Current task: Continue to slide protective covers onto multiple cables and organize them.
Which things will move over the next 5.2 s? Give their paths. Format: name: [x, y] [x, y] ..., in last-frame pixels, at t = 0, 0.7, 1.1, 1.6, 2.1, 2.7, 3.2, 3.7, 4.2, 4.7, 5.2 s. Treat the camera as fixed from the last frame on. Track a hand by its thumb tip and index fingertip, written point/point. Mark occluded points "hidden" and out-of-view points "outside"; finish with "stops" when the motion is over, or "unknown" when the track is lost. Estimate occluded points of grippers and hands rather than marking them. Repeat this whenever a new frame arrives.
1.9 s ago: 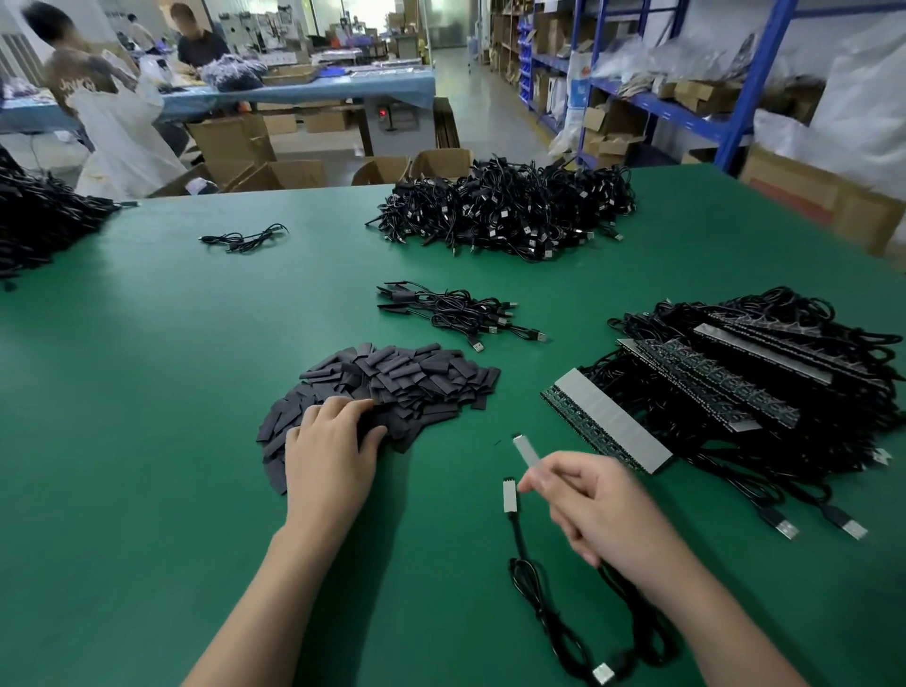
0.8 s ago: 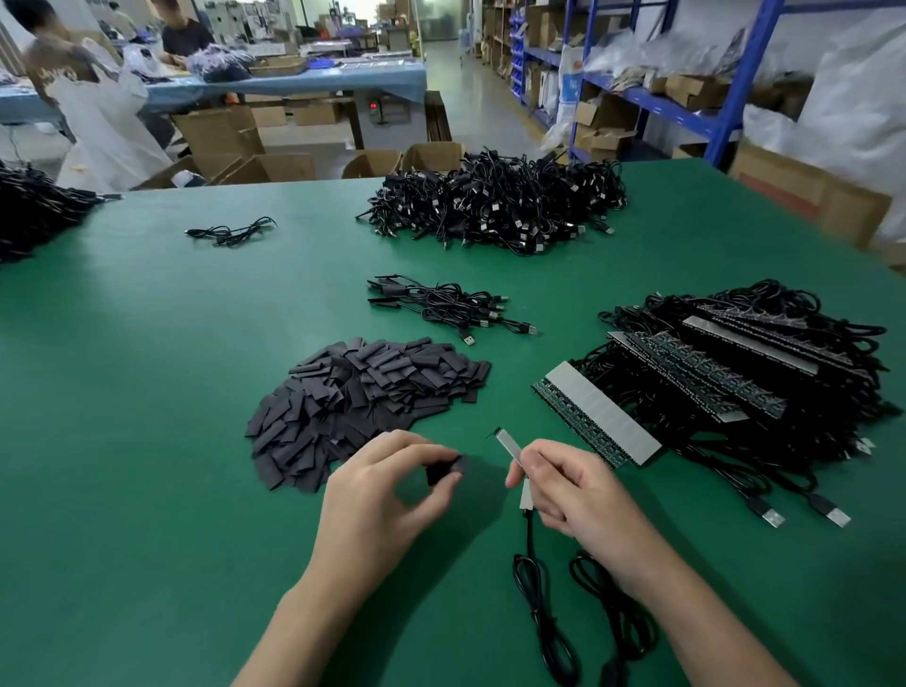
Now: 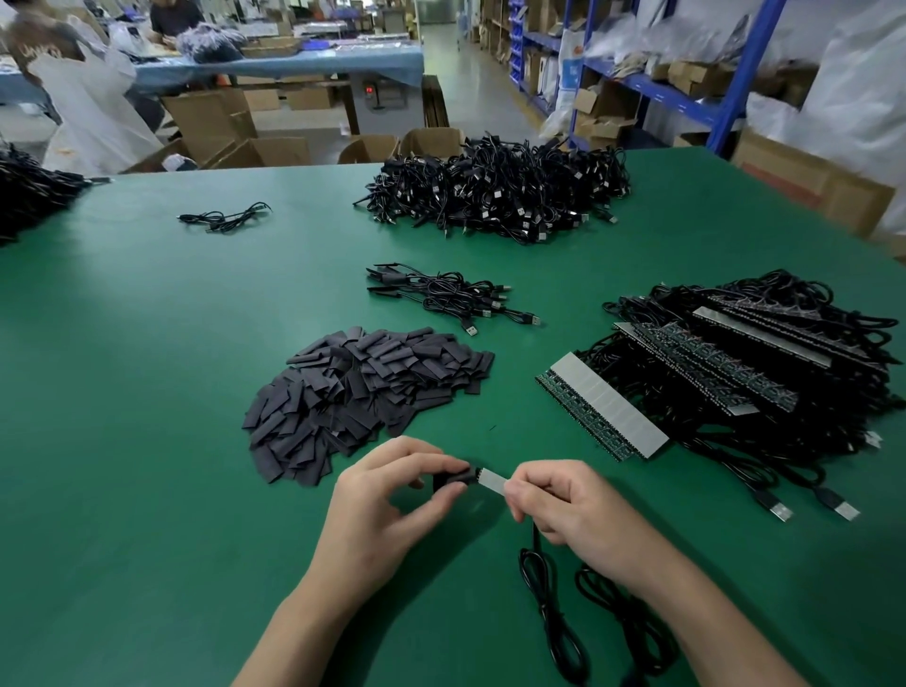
black USB cable with small circuit board: [612, 598] [615, 605] [617, 611] [628, 605] [629, 611] [617, 599] [604, 592] [596, 593] [587, 587] [519, 497] [482, 270]
flat dark gray protective cover: [454, 479] [464, 498] [465, 505] [459, 495] [466, 503] [476, 485] [479, 467] [487, 467] [477, 469] [405, 424] [396, 251]
left hand: [458, 484]/[463, 467] [473, 509]/[479, 488] [479, 513]/[480, 495] [469, 500]/[472, 485] [479, 509]/[481, 494] [475, 493]/[472, 465] [454, 470]/[456, 450] [462, 468]/[465, 454] [459, 463]/[457, 448] [380, 424]/[384, 411] [408, 430]/[416, 462]
right hand: [506, 485]/[521, 523] [502, 498]/[518, 531] [492, 507]/[493, 532] [501, 503]/[510, 515] [493, 509]/[498, 513] [500, 496]/[495, 501] [500, 489]/[497, 499] [504, 488]/[508, 494] [487, 505]/[488, 485] [500, 511]/[523, 522] [474, 276]/[479, 282]

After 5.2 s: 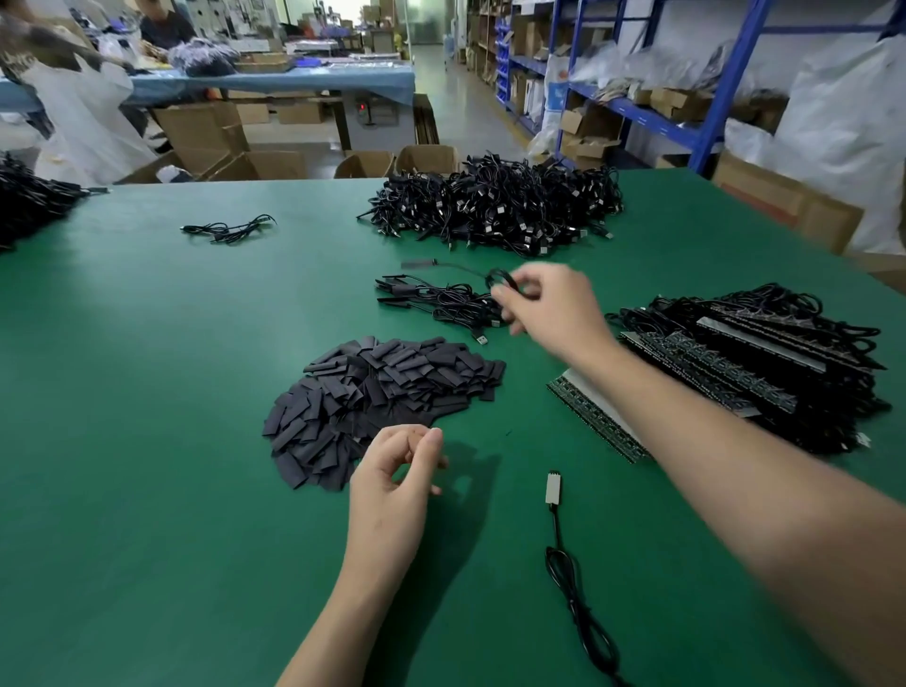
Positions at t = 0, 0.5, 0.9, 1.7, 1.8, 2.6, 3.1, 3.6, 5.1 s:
black USB cable with small circuit board: [572, 591] [568, 583] [572, 562] [584, 569] [586, 566] [615, 591] stops
flat dark gray protective cover: hidden hidden hidden [409, 448] [420, 462] [480, 474] [489, 481] [489, 483] [490, 498]
left hand: [436, 434]/[444, 466] [405, 440]/[399, 409] [374, 449]/[375, 411] [423, 442]/[436, 430] [440, 447]/[463, 440] [489, 478]/[500, 446] [507, 487]/[502, 469] [503, 490]/[500, 472] [508, 502]/[506, 487]
right hand: [494, 287]/[497, 293] [526, 486]/[593, 484] [507, 466]/[528, 468] [511, 468]/[513, 471] [514, 464]/[514, 469] [506, 479]/[503, 492] [504, 476]/[504, 490] [507, 481]/[503, 486] [519, 501]/[529, 510]

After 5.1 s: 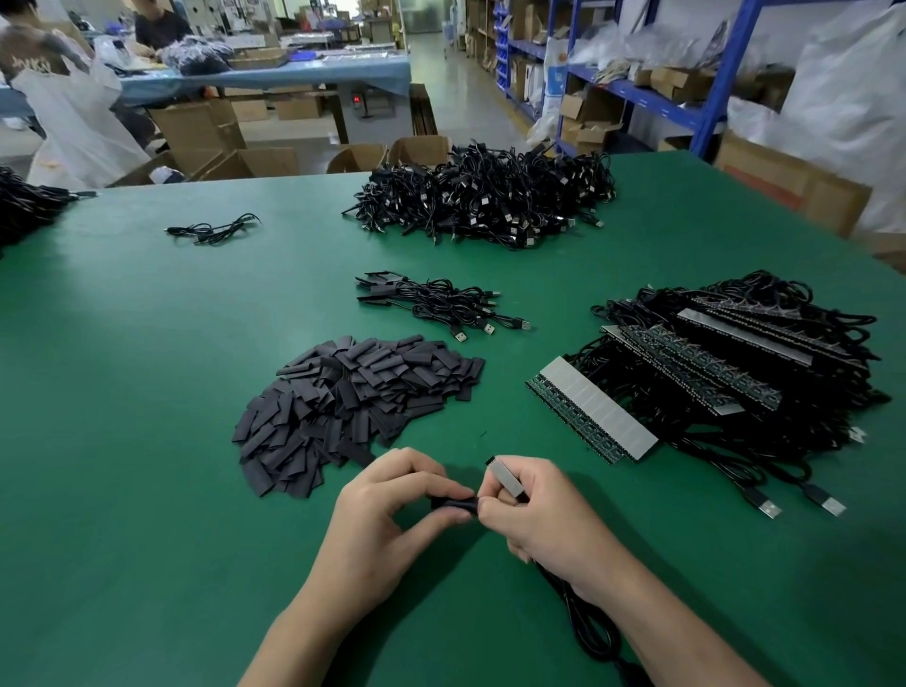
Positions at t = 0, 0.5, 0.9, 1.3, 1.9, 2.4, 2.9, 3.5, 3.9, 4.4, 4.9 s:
black USB cable with small circuit board: [580, 609] [570, 602] [569, 597] [575, 597] [576, 599] [575, 598] [565, 589] [569, 589] [563, 583] [553, 560] [553, 560]
flat dark gray protective cover: [453, 504] [430, 477] [430, 481] [436, 491] [439, 500] [448, 504] [439, 498] [446, 505] [448, 501] [451, 481] [461, 469]
left hand: [471, 509]/[469, 493] [441, 486]/[442, 473] [444, 489]/[444, 480] [448, 501]/[448, 485] [451, 511]/[454, 491] [466, 517]/[462, 493] [454, 508]/[455, 490] [468, 517]/[465, 498] [463, 507]/[466, 499] [427, 473]/[428, 460] [440, 474]/[444, 452]
right hand: [482, 508]/[495, 516] [488, 481]/[477, 491] [470, 489]/[474, 487] [473, 498]/[485, 503] [474, 505]/[485, 504] [471, 507]/[483, 504] [489, 499]/[492, 490] [477, 508]/[484, 527] [472, 505]/[475, 508] [478, 495]/[482, 503] [480, 483]/[482, 498]

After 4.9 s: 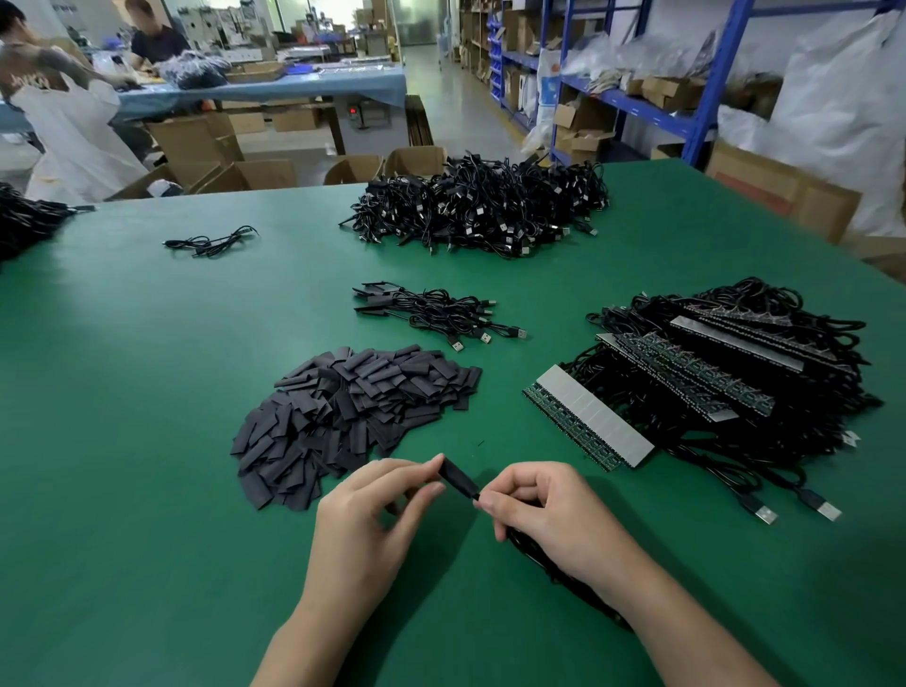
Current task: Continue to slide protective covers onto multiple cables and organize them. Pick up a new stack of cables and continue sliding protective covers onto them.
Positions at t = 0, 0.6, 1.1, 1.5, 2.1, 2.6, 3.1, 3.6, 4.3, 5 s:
black USB cable with small circuit board: [552, 569] [521, 519] [484, 403] [431, 317] hidden hidden hidden hidden hidden hidden
flat dark gray protective cover: [459, 479] [441, 481] [444, 386] hidden hidden hidden hidden hidden hidden hidden
short circuit board strip with bunch of black cables: [745, 312] [745, 312] [745, 312] [745, 312] [745, 312] [776, 319] [768, 320] [769, 299] [666, 286] [525, 560]
left hand: [438, 484]/[442, 462] [420, 466]/[423, 470] [356, 438]/[366, 460] [408, 465]/[410, 454] [648, 387]/[654, 354] [771, 319]/[770, 306] [771, 328]/[770, 299] [780, 261]/[738, 270] [737, 97]/[707, 158] [490, 470]/[495, 492]
right hand: [478, 493]/[480, 508] [466, 528]/[469, 509] [457, 404]/[473, 418] [412, 330]/[430, 307] [576, 475]/[576, 445] [761, 394]/[780, 358] [748, 405]/[765, 366] [725, 412]/[741, 365] [748, 335]/[732, 334] [530, 474]/[507, 482]

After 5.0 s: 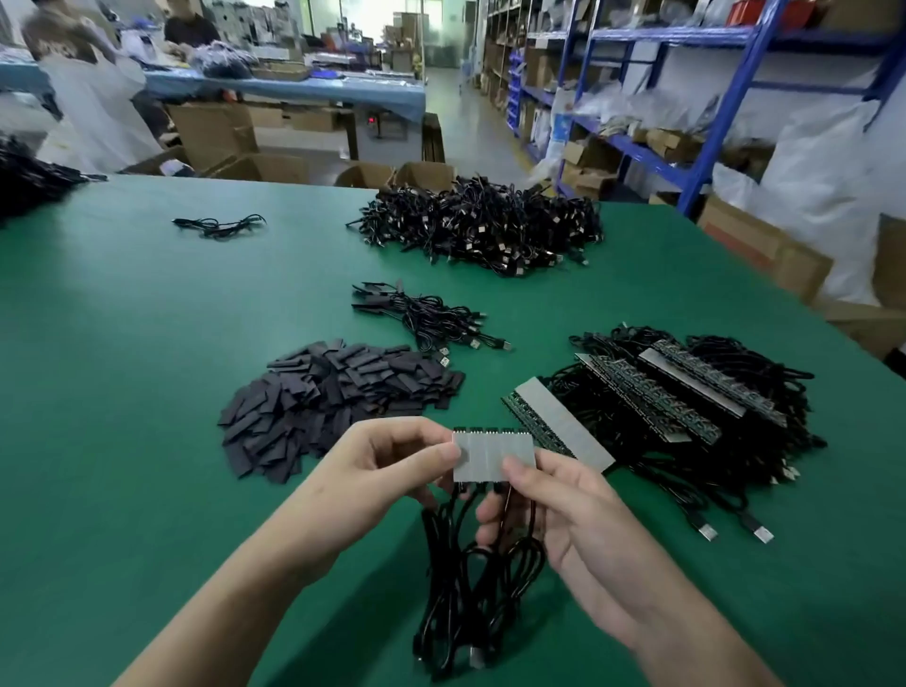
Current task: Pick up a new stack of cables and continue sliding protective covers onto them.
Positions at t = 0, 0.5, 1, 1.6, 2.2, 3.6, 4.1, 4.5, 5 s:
short circuit board strip with bunch of black cables: [484, 538] [444, 555] [443, 559] [444, 562] [435, 565] [425, 568] [432, 573] [438, 563] [438, 563]
black USB cable with small circuit board: hidden hidden hidden hidden hidden [375, 589] [358, 613] [445, 519] [511, 534]
left hand: [462, 452]/[465, 473] [432, 466]/[433, 486] [429, 474]/[432, 490] [429, 471]/[436, 494] [431, 447]/[413, 491] [421, 437]/[416, 497] [397, 434]/[428, 445] [362, 421]/[357, 454] [351, 455]/[342, 428]
right hand: [497, 459]/[476, 465] [447, 475]/[440, 475] [442, 479]/[441, 479] [441, 480]/[441, 482] [431, 477]/[427, 483] [420, 473]/[417, 481] [420, 481]/[412, 481] [464, 451]/[452, 480] [521, 428]/[507, 459]

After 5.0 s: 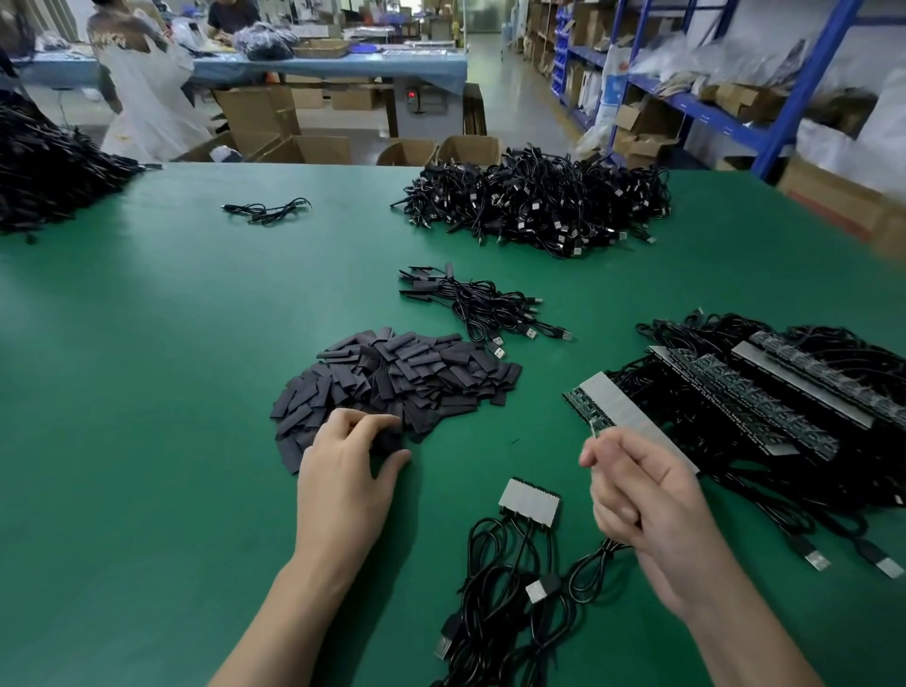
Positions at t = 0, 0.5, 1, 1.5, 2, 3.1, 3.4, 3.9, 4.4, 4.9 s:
black USB cable with small circuit board: [595, 562] [589, 494] [563, 503] [565, 501] [566, 499] [563, 511] [562, 516] [561, 517] [573, 511] [570, 515]
flat dark gray protective cover: [385, 442] [454, 463] [491, 489] [491, 490] [491, 493] [470, 483] [470, 496] [478, 507] [471, 491] [478, 495]
left hand: [405, 453]/[396, 424] [458, 448]/[462, 437] [509, 508]/[512, 471] [505, 498]/[504, 471] [505, 503]/[507, 479] [487, 494]/[489, 471] [488, 508]/[493, 483] [498, 522]/[501, 491] [488, 497]/[492, 475] [493, 500]/[500, 480]
right hand: [608, 443]/[584, 472] [536, 478]/[533, 485] [517, 491]/[514, 504] [518, 489]/[509, 496] [516, 496]/[509, 504] [519, 487]/[538, 523] [519, 491]/[535, 522] [514, 495]/[527, 524] [528, 495]/[527, 494] [517, 498]/[516, 501]

